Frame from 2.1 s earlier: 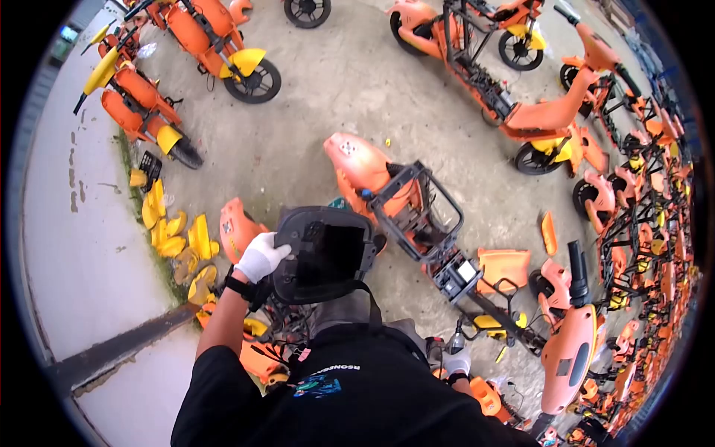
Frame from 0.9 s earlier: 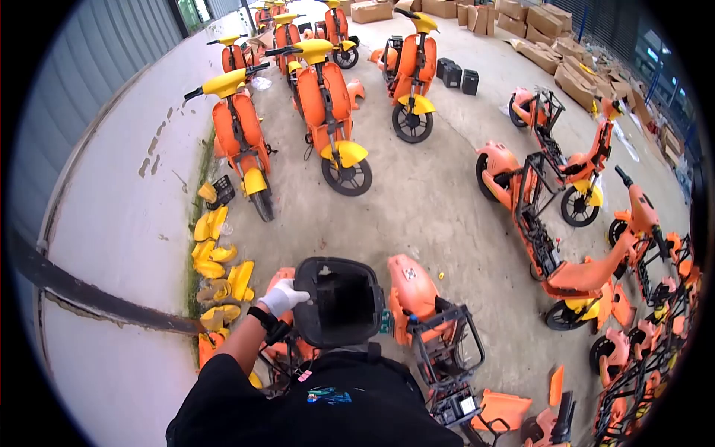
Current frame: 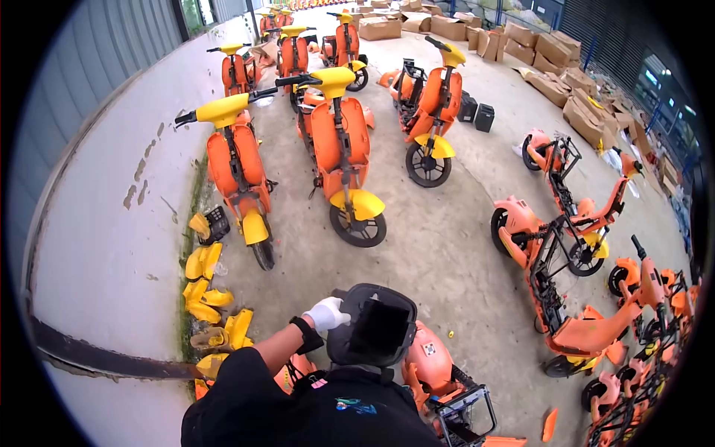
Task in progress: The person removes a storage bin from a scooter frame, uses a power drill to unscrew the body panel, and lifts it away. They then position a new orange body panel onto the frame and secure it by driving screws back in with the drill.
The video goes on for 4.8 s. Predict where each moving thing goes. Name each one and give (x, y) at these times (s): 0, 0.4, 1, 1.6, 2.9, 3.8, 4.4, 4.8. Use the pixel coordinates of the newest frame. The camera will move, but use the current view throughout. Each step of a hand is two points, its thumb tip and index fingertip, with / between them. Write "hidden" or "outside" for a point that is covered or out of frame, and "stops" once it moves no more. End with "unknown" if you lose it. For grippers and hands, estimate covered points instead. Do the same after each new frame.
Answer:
black plastic storage bin: (372, 325) (373, 298) (382, 221) (405, 204) (542, 235) (571, 293) (568, 327) (537, 339)
cordless power drill: hidden hidden (405, 375) (403, 345) (456, 337) (484, 362) (500, 377) (515, 389)
left hand: (349, 316)/(346, 310) (348, 287)/(349, 289) (359, 212)/(362, 212) (384, 193)/(387, 194) (537, 220)/(534, 222) (568, 283)/(567, 286) (570, 306)/(570, 309) (538, 323)/(536, 324)
right hand: (407, 352)/(408, 329) (418, 339)/(415, 321) (392, 375)/(412, 395) (389, 342)/(403, 361) (456, 324)/(450, 351) (439, 330)/(430, 340) (503, 371)/(493, 388) (516, 383)/(511, 398)

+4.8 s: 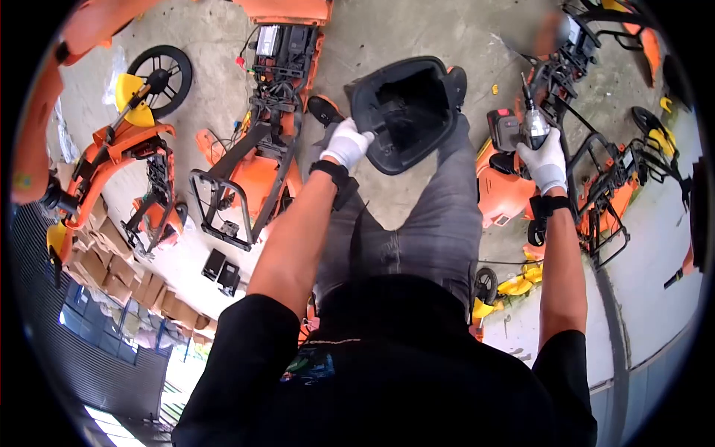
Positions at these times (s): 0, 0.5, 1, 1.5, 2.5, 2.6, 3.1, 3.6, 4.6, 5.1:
black plastic storage bin: (404, 114) (403, 134) (384, 110) (387, 118) (390, 129) stops
cordless power drill: (527, 125) (457, 42) (433, 39) (401, 40) (372, 48) (369, 48) (365, 60) (329, 48) (329, 38) (338, 21)
left hand: (374, 131)/(372, 123) (365, 146)/(359, 146) (392, 124)/(387, 111) (397, 134)/(401, 131) (380, 82)/(368, 75) (388, 82)/(367, 65) (384, 74)/(364, 63) (355, 67)/(342, 60) (328, 90)/(325, 88) (351, 83)/(352, 81)
right hand: (523, 143)/(546, 132) (452, 53)/(476, 41) (434, 43)/(448, 31) (407, 28)/(420, 18) (379, 59)/(388, 39) (372, 65)/(383, 45) (360, 83)/(368, 65) (329, 69)/(321, 58) (329, 54)/(330, 49) (342, 34)/(346, 31)

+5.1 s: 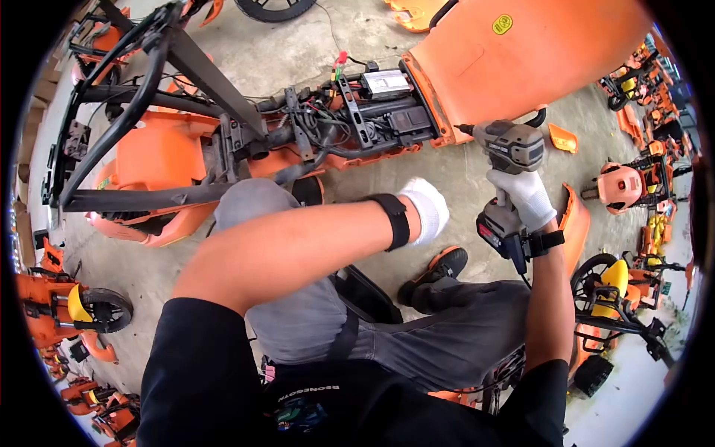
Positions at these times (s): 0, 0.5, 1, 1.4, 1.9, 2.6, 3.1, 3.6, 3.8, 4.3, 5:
cordless power drill: (512, 159) (498, 147) (497, 145) (496, 131) (489, 115) (494, 116) (496, 116) (493, 119) (496, 129) (507, 157) (512, 136)
left hand: (421, 220)/(419, 219) (427, 223)/(425, 222) (434, 234)/(430, 232) (435, 232)/(434, 232) (436, 245)/(438, 242) (429, 249)/(432, 244) (428, 245)/(433, 241) (427, 233)/(431, 230) (426, 227)/(430, 223) (425, 175)/(416, 162) (446, 236)/(440, 229)
right hand: (494, 172)/(497, 174) (484, 161)/(484, 161) (484, 163)/(487, 165) (500, 152)/(500, 138) (496, 135)/(497, 129) (489, 141)/(490, 139) (492, 140)/(495, 140) (490, 146)/(496, 146) (489, 153)/(488, 150) (492, 174)/(494, 171) (491, 152)/(490, 154)

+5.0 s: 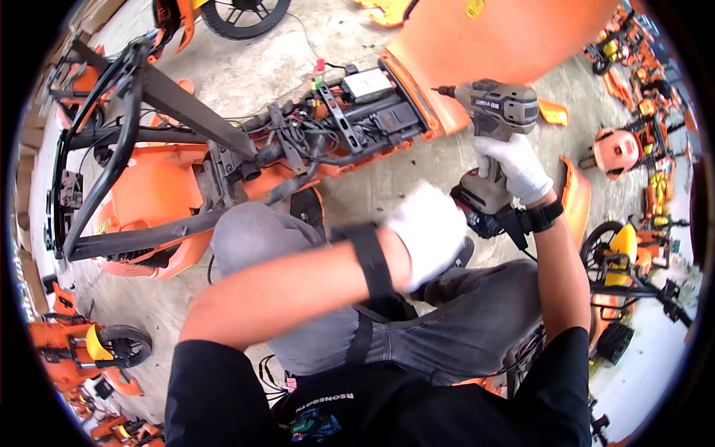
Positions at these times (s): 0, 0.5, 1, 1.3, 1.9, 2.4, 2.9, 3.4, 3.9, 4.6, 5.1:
cordless power drill: (499, 121) (419, 43) (402, 30) (401, 30) (404, 27) (403, 25) (412, 29) (409, 30) (406, 29) (415, 34) (467, 164)
left hand: (446, 232)/(439, 225) (433, 193)/(430, 183) (443, 187)/(441, 176) (446, 189)/(444, 177) (442, 210)/(443, 197) (438, 205)/(438, 192) (443, 206)/(441, 195) (441, 206)/(441, 193) (445, 205)/(442, 193) (440, 202)/(438, 190) (404, 140)/(397, 128)
right hand: (481, 140)/(480, 142) (411, 61)/(422, 70) (397, 49)/(404, 54) (397, 50)/(405, 53) (404, 44)/(412, 47) (404, 43)/(411, 47) (409, 49)/(417, 53) (406, 50)/(414, 54) (405, 50)/(412, 54) (408, 52)/(414, 60) (453, 177)/(445, 153)

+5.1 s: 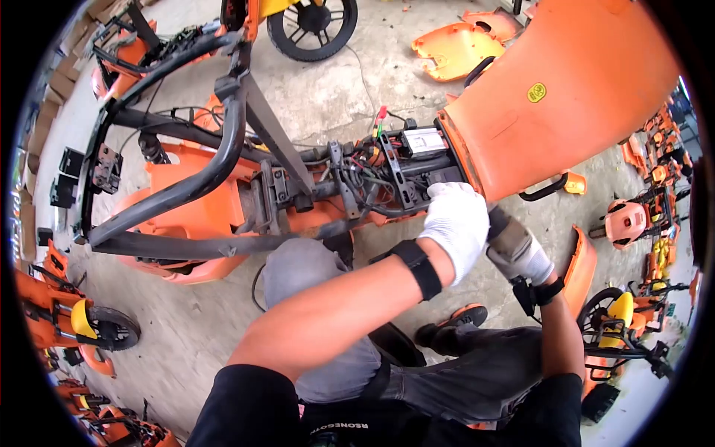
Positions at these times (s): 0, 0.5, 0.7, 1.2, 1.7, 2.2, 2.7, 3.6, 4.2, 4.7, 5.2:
cordless power drill: (506, 237) (469, 269) (449, 283) (415, 290) (409, 295) (411, 294) (407, 312) (421, 290) (435, 290) (433, 301) (433, 301)
left hand: (466, 213)/(462, 201) (460, 276)/(473, 256) (445, 286)/(458, 270) (433, 287)/(438, 284) (429, 289)/(431, 286) (432, 293)/(437, 291) (427, 308)/(430, 306) (440, 304)/(449, 296) (458, 315)/(461, 307) (419, 131)/(415, 126) (440, 116)/(440, 108)
right hand: (493, 247)/(489, 224) (474, 283)/(469, 260) (480, 275)/(474, 258) (498, 261)/(495, 250) unknown

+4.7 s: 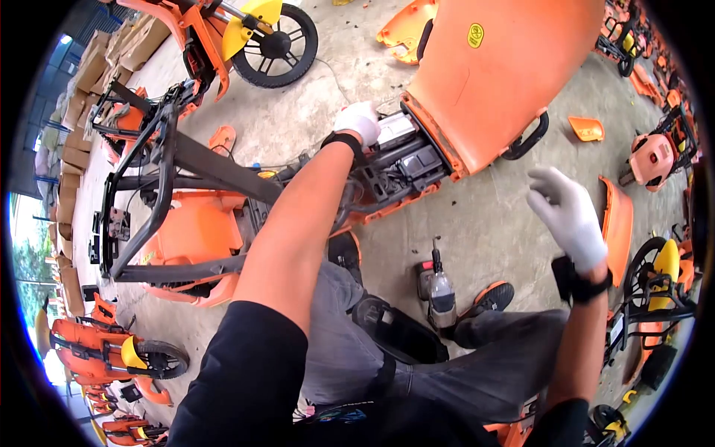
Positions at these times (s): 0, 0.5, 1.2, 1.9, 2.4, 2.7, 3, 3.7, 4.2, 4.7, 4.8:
left hand: (373, 122)/(372, 118) (401, 99)/(401, 91) (423, 147)/(419, 136) (408, 286)/(408, 281) (456, 163)/(451, 151) (450, 174)/(448, 153) (433, 174)/(428, 148) (410, 166)/(407, 135) (367, 178)/(360, 162) (382, 199)/(373, 184) (380, 202)/(370, 187)
right hand: (534, 195)/(534, 177) (528, 200)/(530, 178) (531, 208)/(537, 193) (541, 189)/(546, 172) (561, 114)/(573, 108) (592, 85)/(606, 79) (568, 17)/(582, 13) (559, 18)/(577, 15) (559, 18)/(576, 18) (561, 21)/(571, 15) (554, 17)/(567, 10)

